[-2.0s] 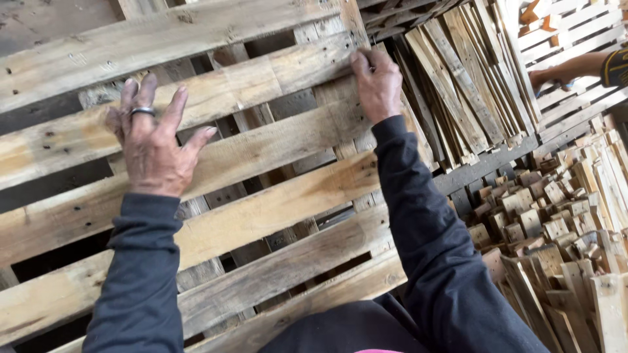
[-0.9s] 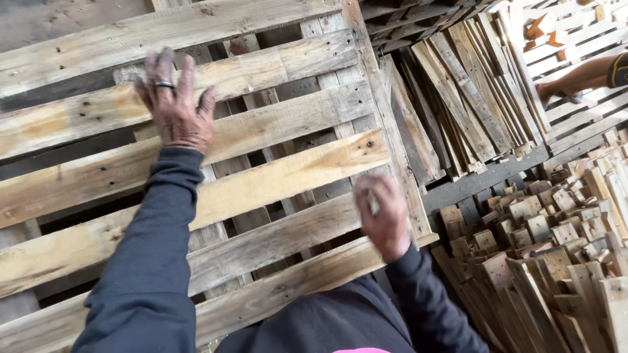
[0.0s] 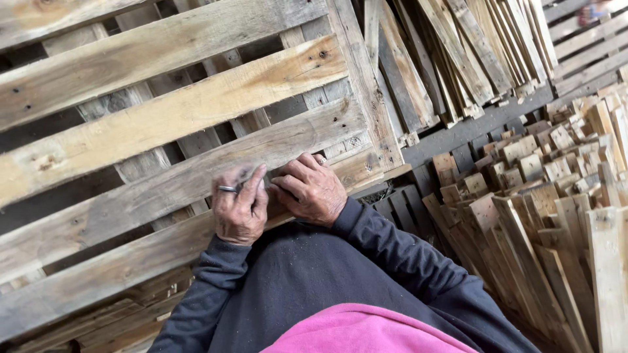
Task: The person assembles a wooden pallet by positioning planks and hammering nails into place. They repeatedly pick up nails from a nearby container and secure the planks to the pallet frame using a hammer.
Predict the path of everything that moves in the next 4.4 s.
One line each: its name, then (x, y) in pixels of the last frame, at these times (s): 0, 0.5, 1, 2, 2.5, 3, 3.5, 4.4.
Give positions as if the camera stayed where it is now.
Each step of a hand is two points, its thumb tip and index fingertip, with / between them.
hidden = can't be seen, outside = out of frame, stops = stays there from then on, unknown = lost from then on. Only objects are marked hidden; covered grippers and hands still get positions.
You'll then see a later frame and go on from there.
left hand: (258, 182)/(262, 164) (268, 179)/(251, 157) (266, 178)/(252, 161) (280, 335)/(278, 320) outside/(321, 350) (115, 285)/(98, 281) outside (21, 284)/outside
right hand: (276, 193)/(276, 182) (352, 129)/(365, 109) (351, 131)/(360, 120) (348, 170)/(345, 164) (251, 197)/(246, 195) (234, 166)/(237, 162) (105, 209)/(114, 207) (78, 235)/(87, 234)

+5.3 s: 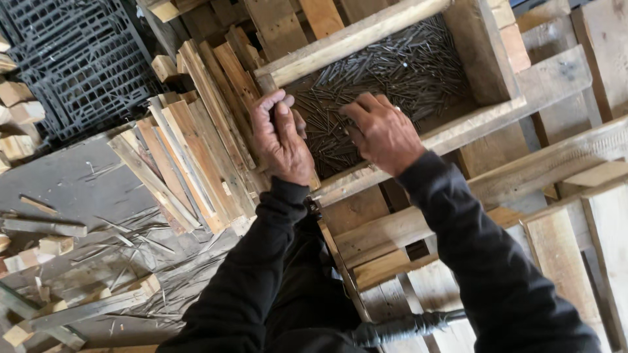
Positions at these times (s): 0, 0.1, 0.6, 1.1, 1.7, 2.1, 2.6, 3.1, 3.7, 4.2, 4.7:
handful of steel nails: hidden hidden hidden (343, 116) (357, 93) (351, 88) (348, 102) (355, 96) (379, 97) (378, 98) (358, 98)
left hand: (283, 104)/(284, 93) (281, 108)/(282, 96) (283, 110)/(283, 99) (297, 99)/(296, 90) (337, 47)/(369, 63) (336, 36)/(354, 58) (331, 48)/(349, 43) (334, 48)/(364, 63) (378, 68)/(385, 89) (379, 79)/(387, 74) (336, 48)/(353, 62)
right hand: (344, 130)/(338, 107) (338, 121)/(329, 83) (316, 141)/(319, 109) (340, 110)/(349, 111) (369, 102)/(366, 79) (385, 85)/(379, 77) (365, 124)/(361, 112) (377, 83)/(376, 86) (383, 75)/(384, 73) (385, 86)/(385, 84) (383, 88)/(382, 80)

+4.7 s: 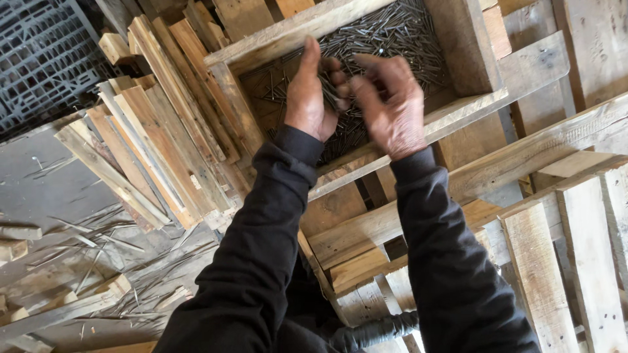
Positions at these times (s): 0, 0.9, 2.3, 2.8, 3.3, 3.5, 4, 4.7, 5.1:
claw hammer with dark handle: (397, 326) (397, 326) (397, 326) outside outside outside outside outside outside
handful of steel nails: (331, 88) (316, 87) (344, 286) (304, 313) outside outside outside outside outside
left hand: (304, 30)/(325, 47) (305, 29)/(326, 40) (360, 287)/(346, 283) (321, 299)/(326, 299) outside outside outside outside outside
right hand: (358, 78)/(357, 68) (343, 78)/(341, 63) (396, 333)/(381, 295) outside outside outside outside outside outside

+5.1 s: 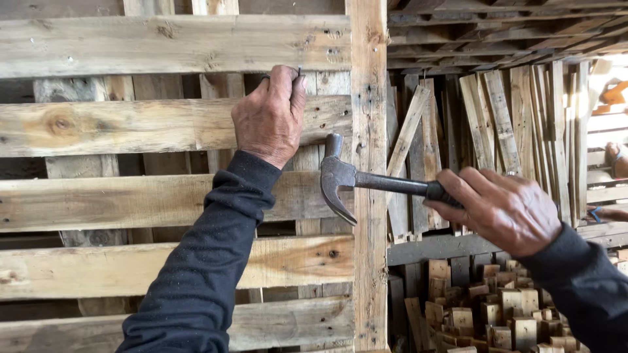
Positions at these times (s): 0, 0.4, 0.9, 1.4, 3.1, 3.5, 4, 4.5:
claw hammer with dark handle: (397, 185) (394, 187) (387, 194) (384, 198) (403, 166) (513, 238) (431, 164) (392, 186)
handful of steel nails: (293, 78) (294, 79) (293, 77) (288, 74) (289, 45) (287, 45) (270, 48) (296, 113)
left hand: (303, 80)/(291, 83) (306, 82)/(293, 83) (302, 80)/(289, 78) (312, 74)/(300, 80) (300, 18)/(303, 17) (298, 30)/(296, 25) (287, 30)/(289, 39) (283, 70)/(301, 89)
right hand: (436, 212)/(444, 192) (431, 211)/(439, 188) (427, 216)/(437, 190) (390, 227)/(394, 217) (413, 196)/(409, 208) (501, 232)/(460, 216) (402, 209)/(396, 200) (387, 221)/(383, 224)

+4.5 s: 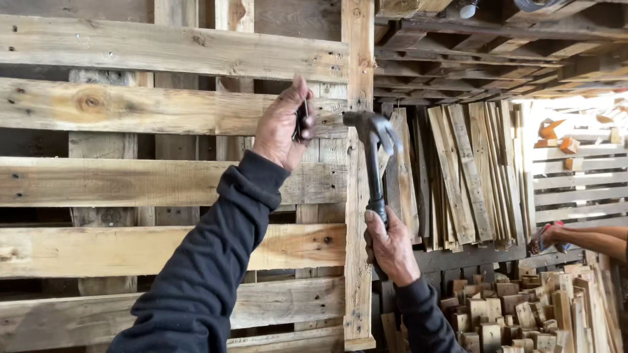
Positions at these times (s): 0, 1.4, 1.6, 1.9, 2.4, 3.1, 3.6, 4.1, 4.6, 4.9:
claw hammer with dark handle: (375, 186) (389, 180) (563, 254) (411, 180) (403, 173) (369, 261) (428, 268) (425, 245) (406, 250) (349, 299)
handful of steel nails: (301, 118) (290, 67) (297, 73) (297, 69) (291, 67) (307, 161) (321, 170) (322, 169) (301, 152) (270, 200)
left hand: (295, 81)/(306, 99) (302, 48)/(302, 69) (308, 52)/(299, 68) (303, 63)/(304, 70) (307, 62)/(303, 62) (327, 166)/(326, 164) (340, 175)/(339, 166) (337, 169)/(337, 161) (326, 150)/(316, 149) (299, 221)/(289, 157)
right hand: (371, 216)/(367, 221) (402, 216)/(397, 223) (571, 258)/(527, 263) (416, 210)/(405, 220) (398, 220)/(392, 226) (360, 295)/(356, 301) (386, 327)/(380, 307) (397, 309)/(389, 301) (392, 308)/(390, 314) (346, 339)/(348, 340)

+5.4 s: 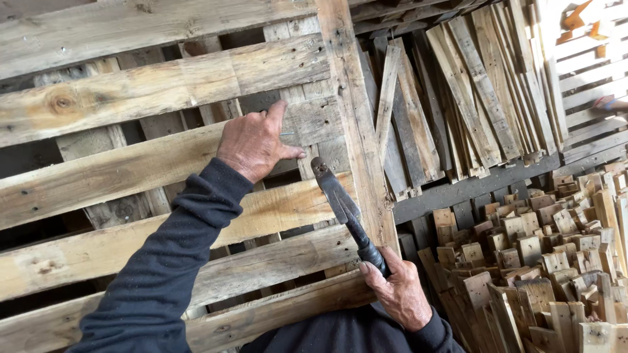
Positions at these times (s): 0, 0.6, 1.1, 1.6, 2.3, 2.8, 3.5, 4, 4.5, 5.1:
claw hammer with dark handle: (355, 227) (316, 286) (319, 287) (319, 287) (319, 287) (319, 287) (319, 287) (324, 277) (387, 180) (382, 171)
handful of steel nails: (270, 145) (262, 168) (198, 239) (201, 232) (195, 290) (195, 284) (190, 271) (261, 117) (300, 98) (296, 95)
weathered grey wooden plank: (93, 314) (93, 314) (93, 314) (93, 314) (107, 333) (100, 319) (105, 311) (107, 299) stops
left hand: (304, 160)/(280, 107) (301, 182)/(274, 126) (232, 250)/(209, 193) (232, 244)/(208, 189) (229, 299)/(206, 250) (225, 296)/(206, 245) (225, 269)/(221, 235) (249, 92)/(266, 107) (314, 86)/(306, 89) (309, 78)/(301, 85)
right hand: (362, 265)/(371, 263) (361, 307)/(362, 274) (350, 201)/(355, 187) (354, 190)/(355, 182) (362, 239)/(365, 232) (359, 233)/(363, 230) (361, 229)/(367, 225) (366, 302)/(373, 273) (387, 223)/(395, 227) (385, 215)/(386, 216)

